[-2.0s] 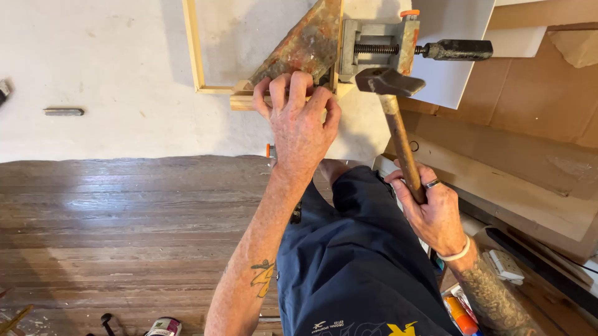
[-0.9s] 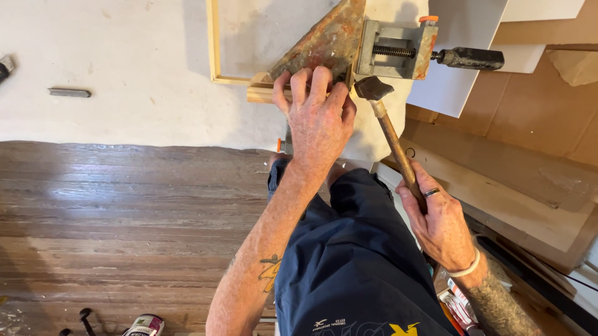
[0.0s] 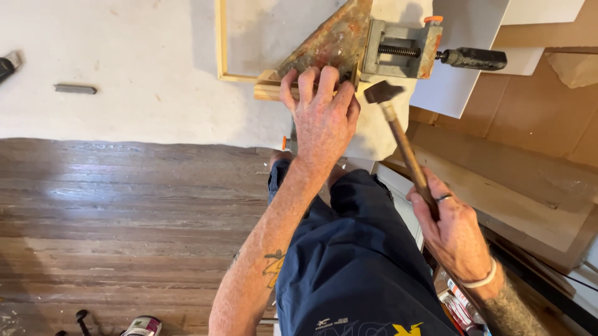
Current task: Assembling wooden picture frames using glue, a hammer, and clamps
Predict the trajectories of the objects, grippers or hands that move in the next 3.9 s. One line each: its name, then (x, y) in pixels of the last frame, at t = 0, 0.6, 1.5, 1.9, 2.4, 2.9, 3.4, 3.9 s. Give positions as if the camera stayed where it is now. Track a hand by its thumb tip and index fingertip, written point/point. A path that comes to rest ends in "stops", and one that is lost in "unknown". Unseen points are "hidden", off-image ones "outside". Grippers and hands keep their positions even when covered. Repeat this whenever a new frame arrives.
wooden-handled hammer: (400, 136) (443, 146) (393, 136) (395, 140) (397, 129) (459, 142) (434, 144) (487, 101)
left hand: (347, 95)/(344, 95) (352, 106)/(342, 40) (355, 101)/(346, 33) (357, 104)/(345, 34) (359, 102)/(349, 33) (360, 101)/(346, 31) (356, 103)/(345, 33) (348, 102)/(352, 89)
right hand: (412, 198)/(420, 166) (437, 221)/(440, 209) (414, 197)/(414, 189) (416, 200)/(419, 200) (413, 193)/(412, 184) (435, 211)/(430, 205) (425, 197)/(421, 189) (474, 178)/(466, 170)

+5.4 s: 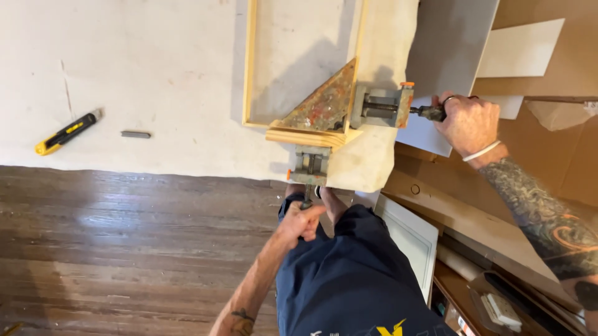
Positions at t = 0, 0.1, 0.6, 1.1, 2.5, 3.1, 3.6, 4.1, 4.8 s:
paint-stained triangular block: (325, 105) (325, 105) (325, 105) (325, 105) (325, 105) (325, 105) (330, 97) (335, 93) (308, 39)
metal corner clamp with screw handles: (355, 117) (355, 115) (359, 113) (358, 112) (360, 116) (361, 112) (359, 109) (360, 107) (340, 119)
left hand: (326, 207)/(306, 222) (324, 206)/(303, 219) (327, 206)/(316, 210) (317, 207)/(312, 217) (322, 222)/(307, 219) (295, 194)/(280, 186) (328, 130)/(300, 99) (343, 120)/(317, 72) (322, 72)/(288, 25)
right hand: (442, 109)/(440, 106) (446, 112)/(440, 107) (442, 110)/(441, 112) (448, 122)/(451, 109) (456, 101)/(453, 113) (443, 118)/(465, 95) (452, 122)/(469, 109) (454, 109)/(460, 98) (424, 80)/(430, 74)

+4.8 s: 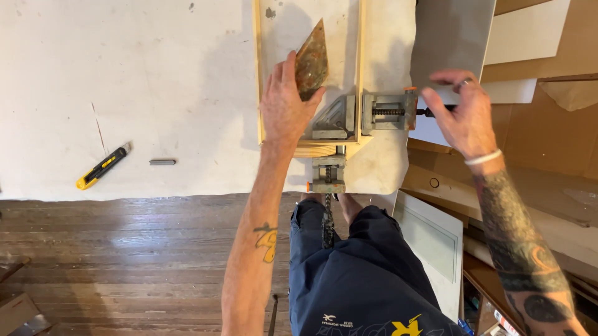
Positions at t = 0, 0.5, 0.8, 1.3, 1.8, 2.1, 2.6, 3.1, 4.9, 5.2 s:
light wooden picture frame: (309, 63) (305, 66) (282, 82) (282, 168) (280, 316) outside outside outside hidden (155, 33)
left hand: (326, 90)/(290, 52) (262, 108)/(249, 97) (187, 131)/(186, 106) unknown
right hand: (424, 90)/(430, 81) (355, 65)/(361, 60) (370, 50)/(342, 47) (404, 171)/(376, 125) outside outside unknown

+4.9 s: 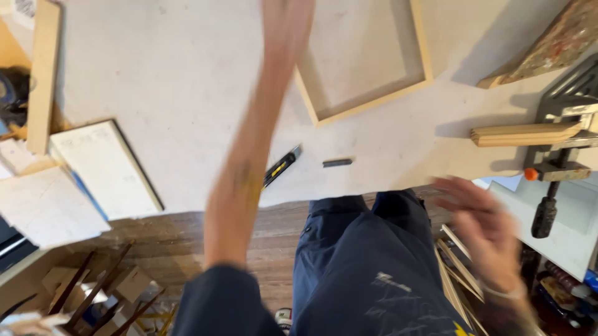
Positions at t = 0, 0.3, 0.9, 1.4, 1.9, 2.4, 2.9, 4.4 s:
light wooden picture frame: hidden (337, 17) (337, 17) (337, 17) (337, 17) (337, 17) (337, 17) outside
white glue bottle with red nozzle: outside outside outside outside outside outside outside (171, 175)
right hand: (454, 217)/(454, 181) (279, 269)/(265, 182) (237, 210)/(239, 159) (230, 258)/(214, 219) (320, 199)/(310, 186) (429, 86)/(439, 49) outside (303, 62)/(296, 29)

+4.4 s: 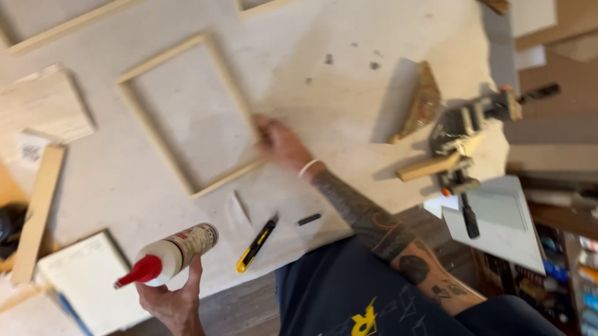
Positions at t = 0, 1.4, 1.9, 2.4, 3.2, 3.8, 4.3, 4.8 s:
light wooden picture frame: (196, 114) (228, 107) (228, 107) (228, 107) hidden hidden hidden hidden
paint-stained triangular block: (420, 103) (436, 103) (485, 123) (491, 124) stops
metal corner clamp with screw handles: (462, 131) (462, 131) (462, 131) (462, 131) (470, 128) stops
short wooden spacer strip: (428, 167) (452, 157) (459, 156) stops
white glue bottle with red nozzle: (173, 254) (291, 160) stops
left hand: (196, 256)/(147, 258) (405, 136)/(406, 110) (442, 150)/(442, 122) (456, 224)/(449, 221) (457, 217)/(440, 216) (458, 224)/(445, 224) (453, 227)/(441, 226) (447, 230)/(456, 226)
right hand: (264, 144)/(255, 124) (484, 159)/(475, 147) (491, 154)/(486, 145) (546, 125)/(577, 97) (533, 104)/(532, 110) (536, 101)/(542, 118) (546, 110)/(540, 115) (545, 107)/(541, 106)

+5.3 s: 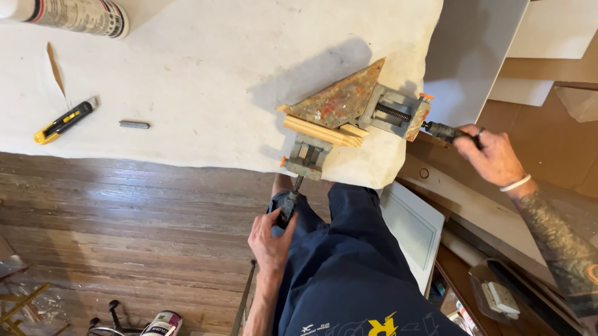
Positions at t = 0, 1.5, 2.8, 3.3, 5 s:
left hand: (295, 215)/(281, 212) (298, 218)/(313, 215) (310, 220)/(314, 217) (309, 222)/(318, 219) (122, 102)/(39, 75)
right hand: (458, 137)/(456, 139) (468, 121)/(465, 127) (365, 165)/(347, 143) (471, 110)/(468, 117) outside

